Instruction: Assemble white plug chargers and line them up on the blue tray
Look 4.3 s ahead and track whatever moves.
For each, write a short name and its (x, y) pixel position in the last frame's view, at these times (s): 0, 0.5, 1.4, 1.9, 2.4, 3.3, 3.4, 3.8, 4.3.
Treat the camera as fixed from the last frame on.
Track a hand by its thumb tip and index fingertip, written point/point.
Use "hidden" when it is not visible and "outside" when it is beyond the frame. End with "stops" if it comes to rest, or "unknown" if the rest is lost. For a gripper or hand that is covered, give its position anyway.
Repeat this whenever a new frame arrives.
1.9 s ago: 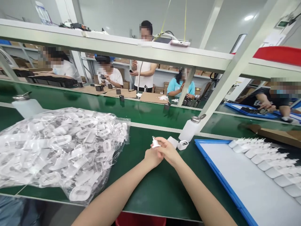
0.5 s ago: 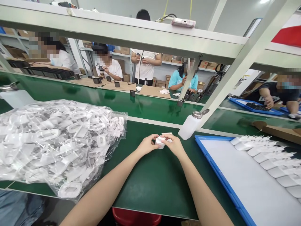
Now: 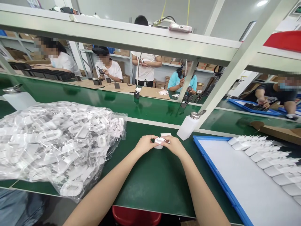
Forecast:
white two-pin plug cap: (160, 140) (160, 139) (160, 141) (160, 141) (158, 140) (171, 142) (171, 142) (168, 141) (163, 136)
left hand: (158, 144)/(159, 139) (157, 144)/(157, 142) (156, 145)/(157, 142) (160, 146)/(160, 141) (159, 145)/(160, 141) (162, 147)/(164, 138) (162, 148)/(165, 138) (162, 147)/(166, 137) (155, 139)/(158, 135)
right hand: (161, 143)/(158, 139) (161, 143)/(160, 142) (163, 144)/(163, 145) (160, 148)/(159, 143) (159, 149)/(159, 147) (166, 149)/(164, 133) (167, 150)/(165, 133) (164, 147)/(162, 134) (155, 152)/(162, 139)

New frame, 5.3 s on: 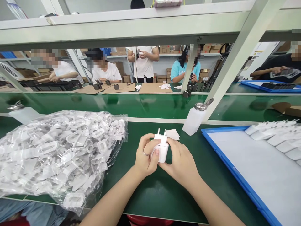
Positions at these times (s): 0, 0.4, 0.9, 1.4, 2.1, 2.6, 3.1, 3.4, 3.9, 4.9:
white two-pin plug cap: (161, 138) (158, 142) (158, 143) (159, 140) (159, 145) (157, 136) (163, 139) (167, 145) (167, 145) (164, 145)
white charger shell: (160, 152) (157, 156) (158, 158) (157, 154) (158, 160) (158, 146) (157, 144) (161, 148) (160, 148) (161, 151)
left hand: (156, 149)/(161, 140) (154, 152)/(160, 146) (153, 152)/(160, 146) (158, 153)/(155, 142) (152, 152)/(157, 152) (161, 142)/(163, 138) (164, 146)/(162, 139) (168, 151)/(167, 141) (168, 150)/(166, 144) (168, 152)/(163, 149)
right hand: (158, 156)/(163, 140) (156, 159)/(161, 150) (156, 160)/(162, 153) (158, 158)/(161, 145) (156, 161)/(160, 152) (162, 151)/(160, 137) (167, 144)/(165, 136) (166, 148)/(164, 142) (164, 147)/(164, 143) (164, 146)/(165, 148)

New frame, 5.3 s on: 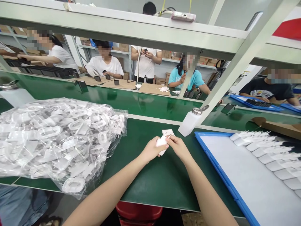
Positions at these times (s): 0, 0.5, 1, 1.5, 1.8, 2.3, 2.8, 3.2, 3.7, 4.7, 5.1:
white two-pin plug cap: (164, 139) (165, 146) (157, 136) (157, 141) (157, 142) (157, 142) (149, 126) (158, 131) (158, 137) (161, 132) (163, 133)
white charger shell: (161, 146) (155, 143) (148, 136) (148, 141) (149, 142) (149, 141) (144, 132) (153, 138) (156, 141) stops
left hand: (169, 145)/(163, 144) (158, 140)/(161, 135) (153, 133)/(155, 129) (152, 132)/(156, 132) (153, 135)/(155, 135) (153, 134)/(155, 135) (146, 125)/(148, 123) (156, 134)/(155, 128) (161, 145)/(159, 138) (152, 134)/(155, 130) (158, 141)/(158, 128)
right hand: (166, 138)/(165, 141) (166, 145)/(168, 149) (158, 116)/(151, 124) (151, 127)/(143, 131) (151, 128)/(144, 132) (151, 128)/(145, 133) (159, 123)/(155, 127) (159, 131)/(160, 131) (159, 138)/(158, 137) (161, 138)/(162, 127) (165, 132)/(162, 129)

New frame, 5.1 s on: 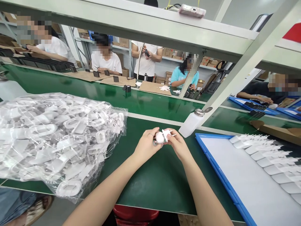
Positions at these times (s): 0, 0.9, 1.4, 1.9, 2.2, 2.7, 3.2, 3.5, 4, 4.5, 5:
white two-pin plug cap: (166, 135) (194, 130) (186, 145) (188, 143) stops
white charger shell: (159, 144) (159, 144) (159, 144) (159, 144) (159, 142) (158, 135) (157, 142) (156, 140) (158, 142) stops
small circuit board with white padding: (159, 137) (152, 134) (158, 134) (163, 138) (169, 134) (171, 134) (163, 136) (158, 138) (170, 137) (165, 145) (161, 144)
left hand: (160, 143)/(160, 129) (155, 139)/(155, 129) (162, 141)/(159, 122) (162, 145)/(162, 128) (159, 145)/(159, 137) (158, 138)/(158, 132) (162, 143)/(162, 133) (159, 140)/(160, 132) (161, 145)/(163, 131) stops
right hand: (168, 134)/(165, 130) (196, 128)/(192, 127) (181, 135)/(181, 130) (167, 140)/(167, 134) (171, 134)/(172, 130) (175, 134)/(175, 129) (167, 138)/(166, 132) (157, 146)/(160, 132) (170, 144)/(174, 131) (165, 155)/(168, 135) (163, 153)/(164, 135)

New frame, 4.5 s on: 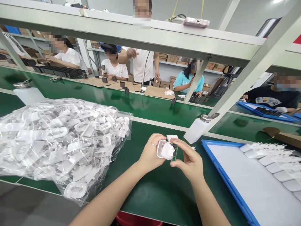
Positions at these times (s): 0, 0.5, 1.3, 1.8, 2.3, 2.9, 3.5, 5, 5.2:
white two-pin plug cap: (193, 149) (193, 149) (193, 149) (193, 149) (193, 149) (189, 149) (186, 149) (169, 150) (169, 149)
white charger shell: (161, 149) (162, 148) (163, 150) (162, 153) (162, 145) (162, 146) (163, 151) (166, 155) (166, 155)
small circuit board with white padding: (169, 151) (166, 150) (164, 151) (162, 153) (162, 145) (162, 141) (164, 148) hidden hidden
left hand: (166, 152)/(167, 139) (165, 150)/(166, 138) (167, 152)/(167, 139) (168, 151)/(168, 141) (170, 150)/(167, 136) (164, 143)/(166, 138) (169, 157)/(166, 149) (166, 157)/(166, 146) (166, 157)/(167, 146)
right hand: (169, 162)/(172, 141) (167, 160)/(169, 141) (164, 160)/(166, 142) (163, 160)/(166, 144) (168, 148)/(168, 136) (180, 139)/(178, 139) (185, 148)/(185, 147) (168, 150)/(170, 150) (168, 150)/(170, 150)

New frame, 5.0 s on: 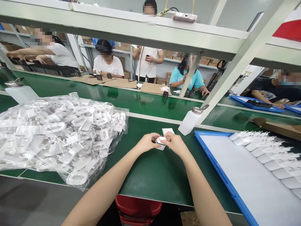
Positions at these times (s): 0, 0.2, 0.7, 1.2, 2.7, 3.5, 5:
white two-pin plug cap: (162, 139) (162, 139) (162, 140) (161, 140) (162, 136) (161, 135) (153, 131)
white charger shell: (160, 145) (161, 145) (160, 146) (160, 146) (161, 143) (159, 146) (151, 144)
left hand: (161, 147)/(161, 137) (161, 146)/(161, 137) (160, 147)/(161, 139) (161, 146)/(162, 139) (161, 140)/(160, 139) (154, 141)/(161, 135) (146, 135)/(152, 136)
right hand: (162, 140)/(164, 140) (162, 140)/(164, 140) (163, 142)/(163, 142) (163, 142)/(163, 142) (163, 142)/(161, 141) (153, 154)/(160, 144) (151, 144)/(157, 144)

